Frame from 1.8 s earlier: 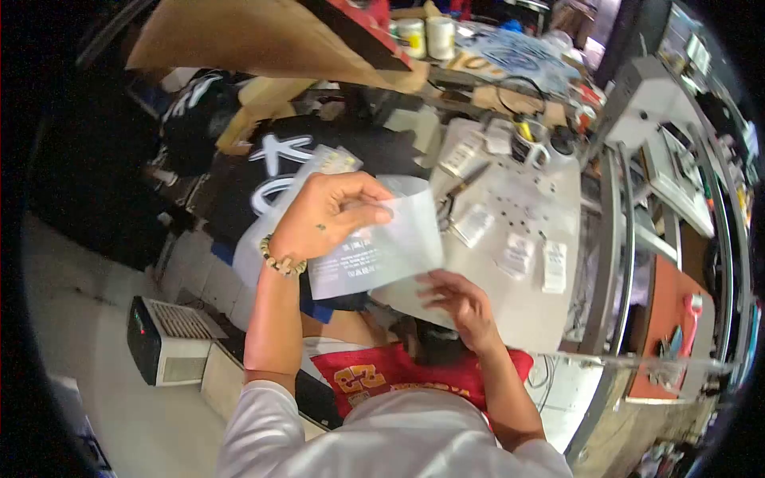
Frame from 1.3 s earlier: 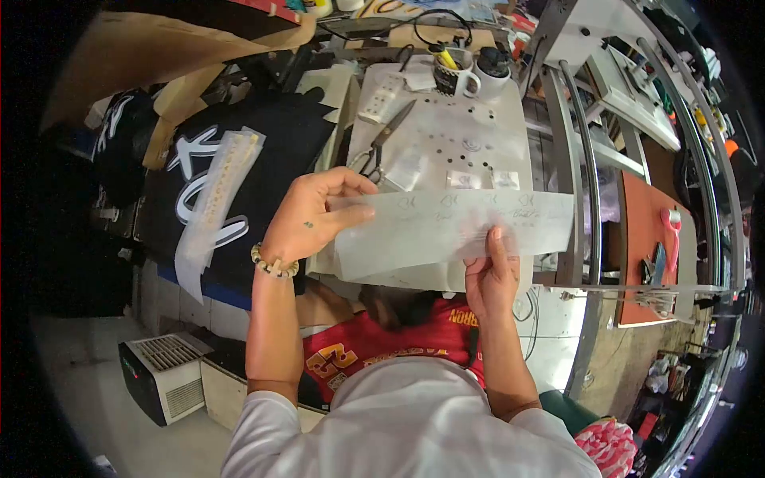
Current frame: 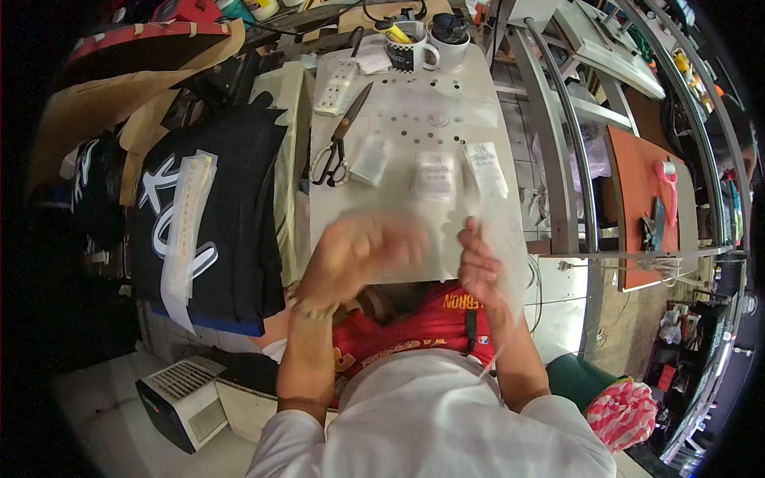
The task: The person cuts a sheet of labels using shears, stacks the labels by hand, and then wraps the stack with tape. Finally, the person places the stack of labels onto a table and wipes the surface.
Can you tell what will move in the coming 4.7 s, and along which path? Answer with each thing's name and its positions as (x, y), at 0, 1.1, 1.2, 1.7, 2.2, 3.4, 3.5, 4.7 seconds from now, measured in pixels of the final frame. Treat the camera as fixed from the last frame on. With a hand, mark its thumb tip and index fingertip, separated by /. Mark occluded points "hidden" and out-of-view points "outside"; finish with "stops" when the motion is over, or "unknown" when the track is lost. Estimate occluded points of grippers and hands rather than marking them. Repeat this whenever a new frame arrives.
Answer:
translucent printed label sheet: (478, 245) (439, 235) (440, 237) (456, 238) (463, 235) (455, 223) stops
large black-handled shears: (338, 136) (338, 136) (338, 136) (341, 134) (337, 135) (394, 293) (399, 289) (402, 284)
left hand: (410, 277)/(424, 238) (363, 233)/(355, 227) (365, 236)/(358, 229) (335, 170)/(325, 158) (334, 164)/(328, 146) (405, 336)/(396, 306) (408, 334)/(402, 309) (410, 331)/(407, 308)
right hand: (493, 223)/(470, 216) (426, 294)/(435, 295) (418, 297)/(421, 285) (416, 256)/(422, 233) (424, 255)/(438, 227) (416, 238)/(431, 217) (417, 238)/(432, 217) (414, 244)/(430, 223)

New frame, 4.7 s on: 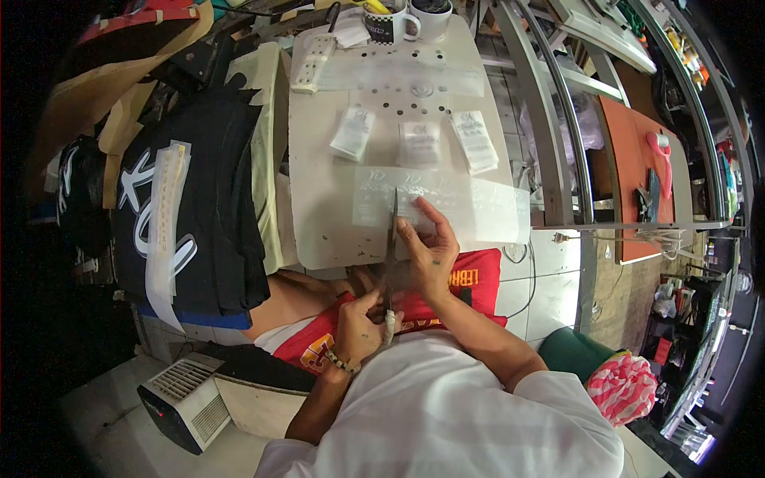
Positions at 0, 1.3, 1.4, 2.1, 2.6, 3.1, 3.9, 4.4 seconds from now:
translucent printed label sheet: (442, 201) (441, 214) (447, 216) (460, 200) (442, 200) (440, 201) (438, 204) (434, 208)
large black-handled shears: (391, 263) (382, 260) (380, 260) (371, 281) (394, 274) (395, 271) (392, 268) (389, 266)
left hand: (403, 312)/(398, 288) (396, 305)/(386, 277) (395, 304)/(386, 275) (387, 329)/(377, 292) (402, 325)/(387, 291) (404, 319)/(395, 289) (402, 315)/(392, 289) (402, 311)/(392, 290)
right hand: (401, 220)/(417, 197) (392, 237)/(406, 210) (390, 239)/(403, 212) (423, 218)/(432, 194) (406, 219)/(416, 196) (403, 222)/(411, 200) (402, 224)/(412, 201) (399, 230)/(404, 209)

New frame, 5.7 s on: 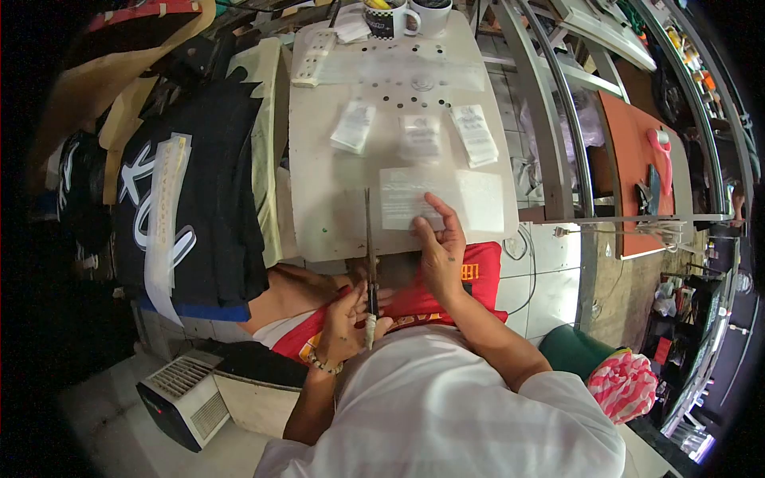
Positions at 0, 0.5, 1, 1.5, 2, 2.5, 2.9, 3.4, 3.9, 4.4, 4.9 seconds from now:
translucent printed label sheet: (441, 198) (426, 188) (427, 190) (426, 190) (421, 197) (418, 201) (429, 207) (434, 209) (419, 186) (414, 190) (414, 189)
large black-handled shears: (371, 268) (389, 271) (392, 264) (391, 264) (389, 259) (386, 255) (382, 254) (378, 253) (371, 279) (391, 265) (391, 264)
left hand: (390, 319)/(379, 282) (400, 318)/(388, 292) (403, 313)/(394, 280) (402, 310)/(390, 294) (401, 309)/(392, 284) (400, 305)/(388, 270) (394, 302)/(383, 269) (391, 306)/(386, 272) (387, 327)/(377, 297) (404, 313)/(389, 302) (402, 314)/(392, 293)
right hand: (418, 218)/(427, 196) (404, 211)/(413, 191) (404, 213)/(412, 193) (404, 214)/(410, 194) (399, 220)/(408, 198) (396, 226)/(401, 205) (390, 232)/(396, 210) (397, 232)/(412, 207) (410, 211)/(419, 188) (402, 215)/(410, 192) (404, 213)/(413, 191)

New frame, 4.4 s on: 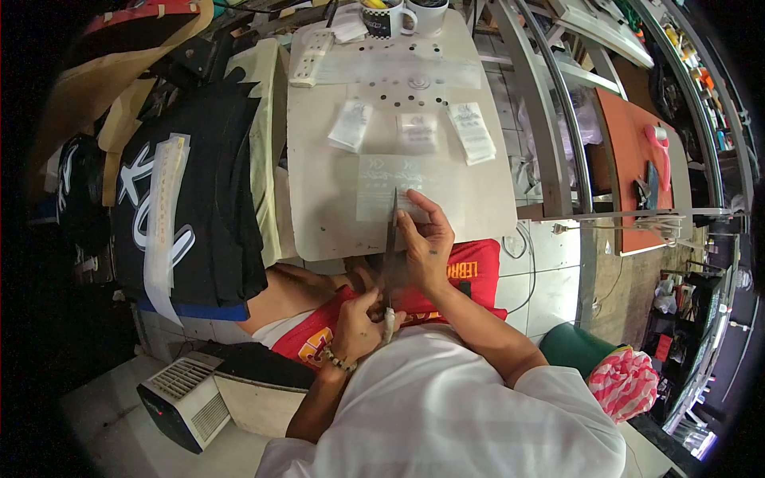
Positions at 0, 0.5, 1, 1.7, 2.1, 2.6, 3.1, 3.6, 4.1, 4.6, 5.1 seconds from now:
translucent printed label sheet: (411, 188) (411, 187) (408, 191) (403, 198) (413, 200) (411, 205) (429, 180) (402, 173) (396, 178) stops
large black-handled shears: (390, 263) (389, 262) (387, 259) (383, 254) (380, 252) (373, 248) (367, 267) (392, 265) (390, 255) stops
left hand: (402, 311)/(388, 300) (401, 312)/(391, 291) (403, 308)/(393, 285) (396, 304)/(387, 271) (394, 300)/(383, 265) (389, 295)/(378, 264) (388, 318)/(371, 272) (406, 315)/(389, 275) (403, 306)/(392, 274) (402, 306)/(389, 268) (399, 307)/(387, 266)
right hand: (399, 212)/(408, 190) (401, 211)/(411, 189) (396, 219)/(403, 197) (392, 224)/(399, 203) (391, 227)/(397, 205) (385, 237)/(389, 212) (424, 204)/(429, 183) (408, 197)/(414, 177) (402, 202)/(409, 181) (401, 206)/(407, 185) (399, 207)/(406, 186)

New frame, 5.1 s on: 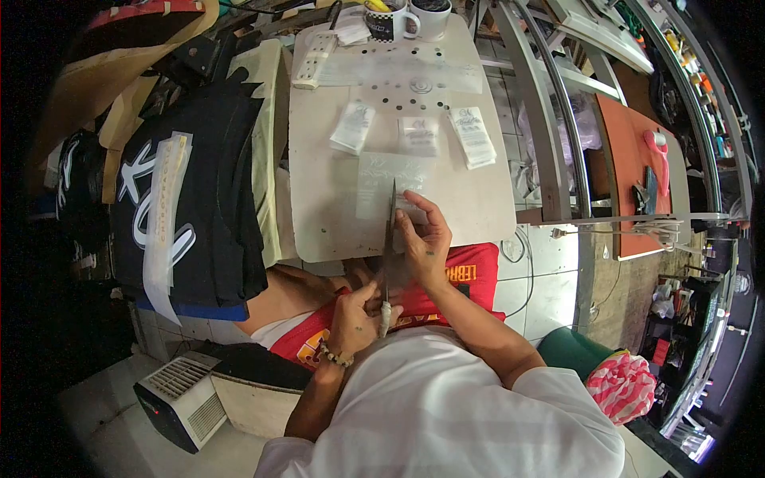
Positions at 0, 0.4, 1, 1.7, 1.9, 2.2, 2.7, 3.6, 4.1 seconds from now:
translucent printed label sheet: (394, 186) (393, 191) (399, 197) (402, 205) (422, 207) (427, 215) (408, 215) hidden hidden
large black-handled shears: (387, 255) (385, 252) (382, 250) (379, 246) (392, 257) (330, 207) (307, 148) (295, 158) (295, 158)
stack of cut translucent labels: hidden hidden hidden (360, 213) (360, 213) (360, 213) (360, 213) (349, 225) (355, 217)
left hand: (399, 309)/(387, 269) (398, 306)/(387, 273) (394, 302)/(385, 268) (396, 291)/(389, 262) (397, 306)/(394, 272) (349, 241)/(330, 227) (322, 176)/(299, 158) (371, 236)/(338, 208) (365, 238)/(342, 208)
right hand: (399, 210)/(407, 189) (394, 218)/(402, 197) (392, 223)/(396, 204) (393, 236)/(394, 212) (411, 240)/(415, 213) (428, 244)/(433, 219) (417, 238)/(418, 223) (376, 213)/(375, 173) (377, 218)/(373, 193)

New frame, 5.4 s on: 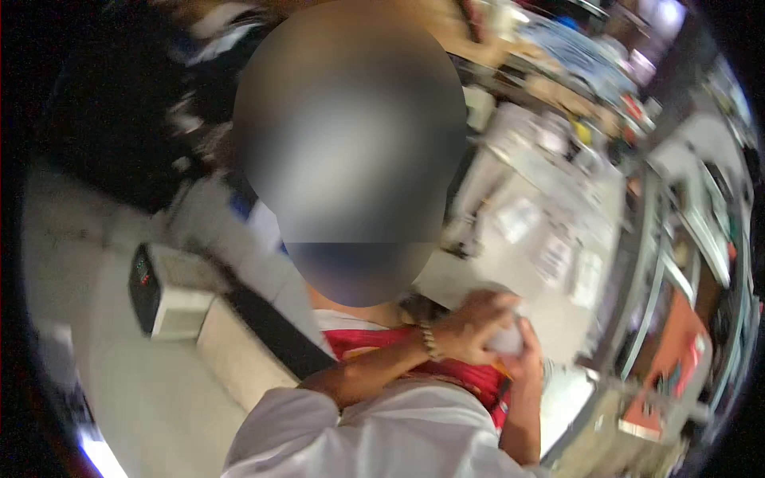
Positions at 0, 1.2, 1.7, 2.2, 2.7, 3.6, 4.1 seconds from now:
translucent printed label sheet: (322, 173) (322, 173) (310, 184) (365, 191) (491, 215) (503, 234) (484, 228)
stack of cut translucent labels: (507, 336) (541, 316) hidden hidden hidden hidden hidden
left hand: (496, 349)/(511, 320) (384, 215)/(383, 207) (267, 214)/(258, 199) (330, 199)/(329, 173) (427, 195)/(426, 167) (446, 200)/(441, 185) (410, 189)/(414, 181)
right hand: (524, 319)/(510, 311) (544, 304)/(544, 315) (377, 228)/(372, 208) (416, 178)/(437, 160) (539, 237)/(552, 228) (539, 268)/(550, 261) (521, 266)/(528, 259)

